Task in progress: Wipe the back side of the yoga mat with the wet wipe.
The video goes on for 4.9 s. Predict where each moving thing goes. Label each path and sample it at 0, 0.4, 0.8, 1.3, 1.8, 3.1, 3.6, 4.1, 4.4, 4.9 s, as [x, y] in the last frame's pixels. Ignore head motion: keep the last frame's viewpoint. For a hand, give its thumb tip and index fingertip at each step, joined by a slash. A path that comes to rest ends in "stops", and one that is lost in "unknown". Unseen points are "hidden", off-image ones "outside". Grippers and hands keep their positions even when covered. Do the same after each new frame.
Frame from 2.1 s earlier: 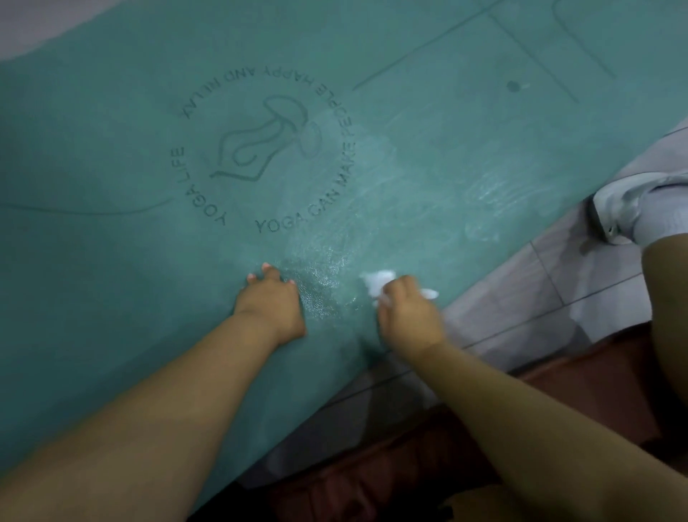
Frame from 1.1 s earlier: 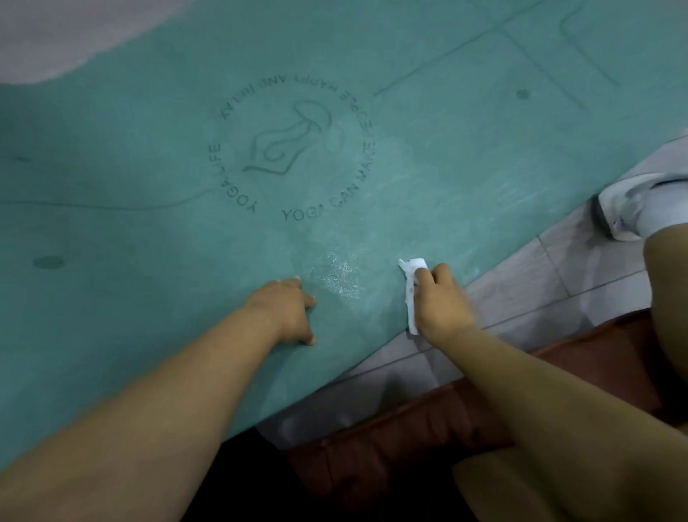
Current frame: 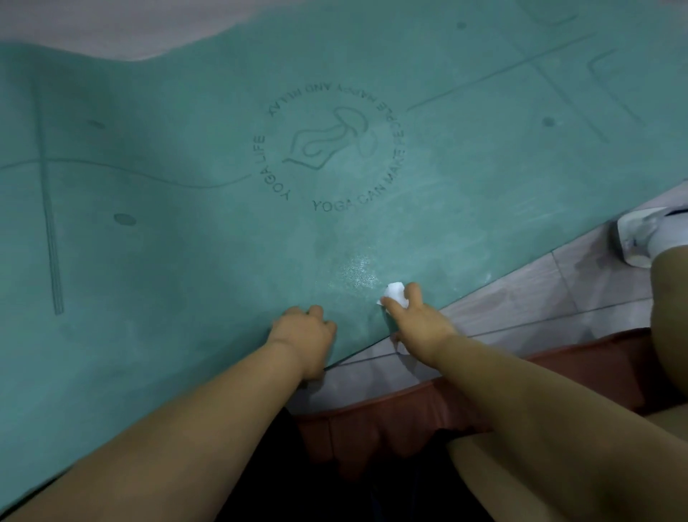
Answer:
green yoga mat: [329, 149] [328, 148] [329, 146] [336, 87] [410, 28] [433, 132] stops
white wet wipe: [394, 295] [410, 281] [438, 263] [526, 152] outside [560, 214] [468, 157] [443, 164] [444, 157] [462, 129]
left hand: [321, 370]/[322, 329] [327, 331]/[329, 327] [317, 317]/[329, 310] [341, 285]/[390, 248] [431, 269]/[497, 235] [458, 314]/[450, 296] [360, 221]/[343, 178] [363, 225]/[344, 168] stops
right hand: [397, 326]/[385, 298] [423, 309]/[408, 280] [454, 277]/[435, 255] [561, 174]/[531, 155] outside [564, 221]/[560, 220] [477, 163]/[467, 158] [446, 168]/[455, 158] [462, 173]/[459, 164] [465, 127]/[470, 130]

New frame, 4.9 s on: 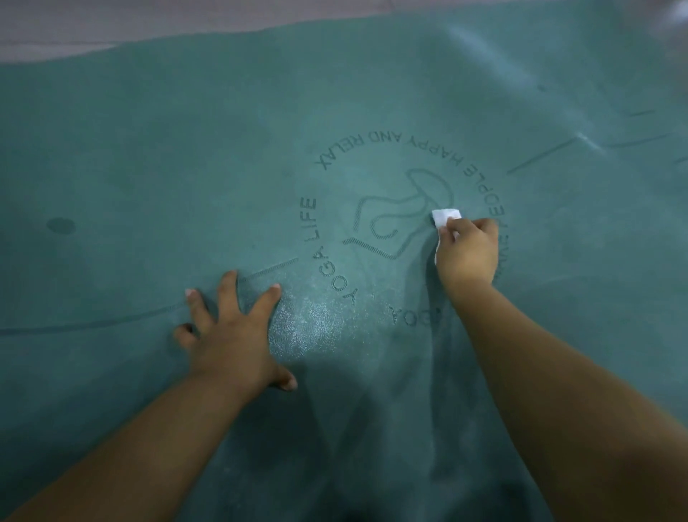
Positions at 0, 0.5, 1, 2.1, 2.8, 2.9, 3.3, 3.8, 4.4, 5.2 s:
green yoga mat: [404, 225] [404, 225] [404, 225] [404, 225] [404, 225] [404, 225] [404, 225] [409, 217] [403, 194] [397, 198]
white wet wipe: [444, 222] [439, 219] [438, 260] [455, 345] [336, 477] [344, 485] [426, 447] [443, 428] [466, 416] [323, 448]
left hand: [304, 379]/[277, 276] [303, 381]/[271, 280] [298, 380]/[250, 287] [267, 464]/[245, 355] [264, 472]/[266, 402] [277, 494]/[268, 417] outside/[334, 483] outside/[346, 475] outside/[353, 462] outside/[236, 400]
right hand: [450, 223]/[454, 224] [451, 225]/[445, 224] [448, 268]/[445, 268] [452, 370]/[451, 354] [362, 504]/[347, 487] [372, 520]/[361, 497] [444, 472]/[437, 450] [461, 449]/[452, 426] [493, 443]/[478, 415] [348, 464]/[331, 438]

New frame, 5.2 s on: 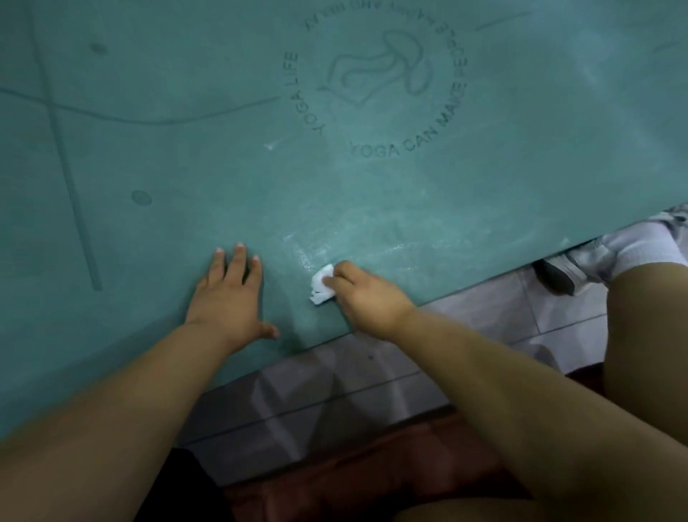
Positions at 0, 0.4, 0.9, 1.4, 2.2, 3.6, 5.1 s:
green yoga mat: [375, 75] [375, 75] [375, 75] [375, 75] [375, 82] [476, 81] [476, 81]
white wet wipe: [323, 285] [326, 237] [372, 282] [382, 292] [378, 281] [492, 234] [412, 111]
left hand: [285, 329]/[256, 249] [284, 329]/[258, 248] [284, 326]/[258, 254] [268, 370]/[260, 292] [248, 331]/[255, 317] [349, 319]/[343, 282] [299, 249]/[277, 177]
right hand: [341, 295]/[328, 279] [334, 254]/[320, 242] [370, 293]/[366, 282] [387, 309]/[382, 284] [383, 319]/[371, 270] [526, 238]/[487, 220] [416, 122]/[417, 113]

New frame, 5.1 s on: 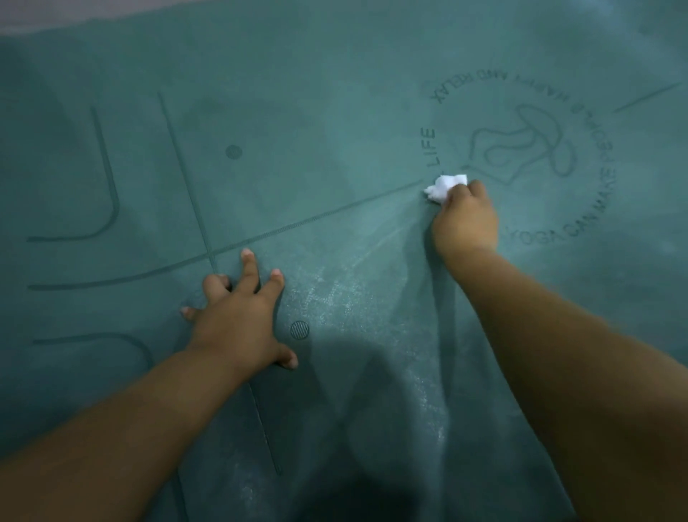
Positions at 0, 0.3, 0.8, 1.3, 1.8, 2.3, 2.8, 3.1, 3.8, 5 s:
white wet wipe: [445, 188] [347, 276] [341, 305] [328, 354] [352, 374] [396, 389] [482, 422] [458, 451] [455, 440] outside
left hand: [305, 368]/[280, 267] [305, 367]/[282, 268] [304, 367]/[283, 271] [302, 367]/[282, 272] [301, 366]/[283, 272] [316, 437]/[294, 346] [297, 496]/[290, 393] [298, 496]/[290, 393] outside/[252, 423] outside/[148, 457]
right hand: [450, 203]/[450, 190] [377, 285]/[367, 278] [369, 319]/[364, 309] [357, 378]/[349, 361] [376, 421]/[367, 387] [409, 441]/[398, 404] [484, 468]/[474, 429] [477, 485]/[463, 457] [465, 487]/[465, 449] outside

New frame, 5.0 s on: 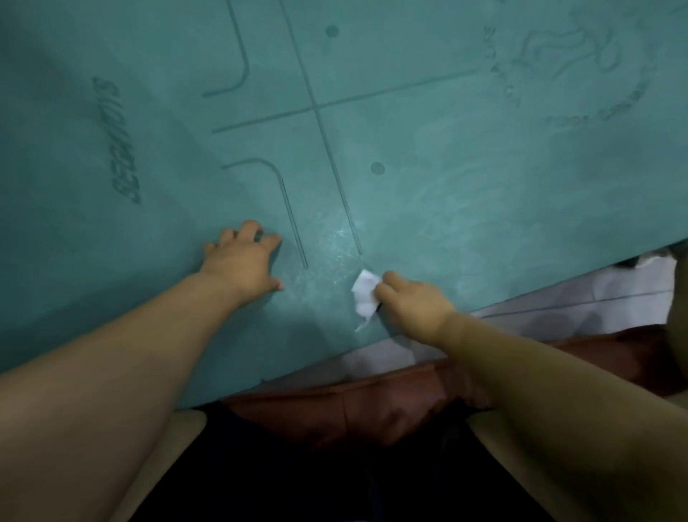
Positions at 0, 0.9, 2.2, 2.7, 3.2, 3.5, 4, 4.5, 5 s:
white wet wipe: [367, 294] [341, 239] [370, 117] [307, 132] [256, 152] [277, 120] [338, 148] [390, 176] [400, 219]
left hand: [287, 283]/[278, 232] [282, 249]/[255, 170] [286, 236]/[256, 160] [232, 225]/[203, 147] [231, 223]/[193, 145] [230, 224]/[193, 146] [230, 222]/[193, 144] [231, 231]/[213, 182] [241, 274]/[233, 222]
right hand: [393, 313]/[387, 298] [358, 276]/[350, 246] [375, 131]/[376, 116] [314, 139]/[309, 132] [264, 155]/[260, 149] [278, 144]/[277, 124] [338, 163]/[337, 155] [396, 190]/[399, 180] [397, 234]/[410, 221]

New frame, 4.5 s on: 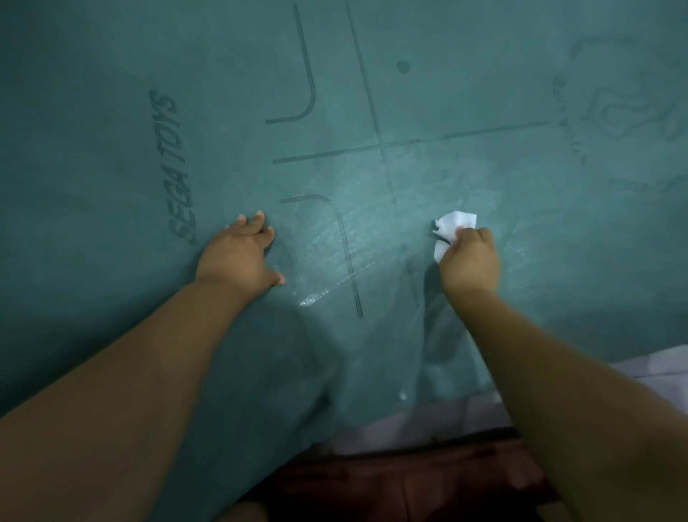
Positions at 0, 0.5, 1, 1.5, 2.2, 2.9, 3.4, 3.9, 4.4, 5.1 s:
green yoga mat: [632, 112] [632, 112] [632, 112] [632, 112] [632, 112] [632, 112] [631, 105] [639, 59] [635, 60] [654, 55]
white wet wipe: [453, 229] [459, 275] [387, 340] [370, 386] [449, 359] [445, 362] [449, 337] [488, 269] [471, 274] [603, 231]
left hand: [286, 277]/[270, 220] [294, 324]/[287, 265] [304, 360]/[297, 294] [309, 362]/[297, 302] [321, 382]/[310, 323] [316, 417]/[314, 333] [329, 413]/[332, 309] [351, 338]/[346, 269] [344, 330]/[332, 321] [336, 304]/[391, 265]
right hand: [459, 245]/[461, 234] [457, 292]/[469, 277] [401, 365]/[403, 341] [382, 401]/[388, 375] [464, 381]/[465, 344] [465, 389]/[431, 345] [495, 402]/[456, 350] [509, 290]/[485, 252] [471, 310]/[468, 266] [649, 289]/[618, 256]

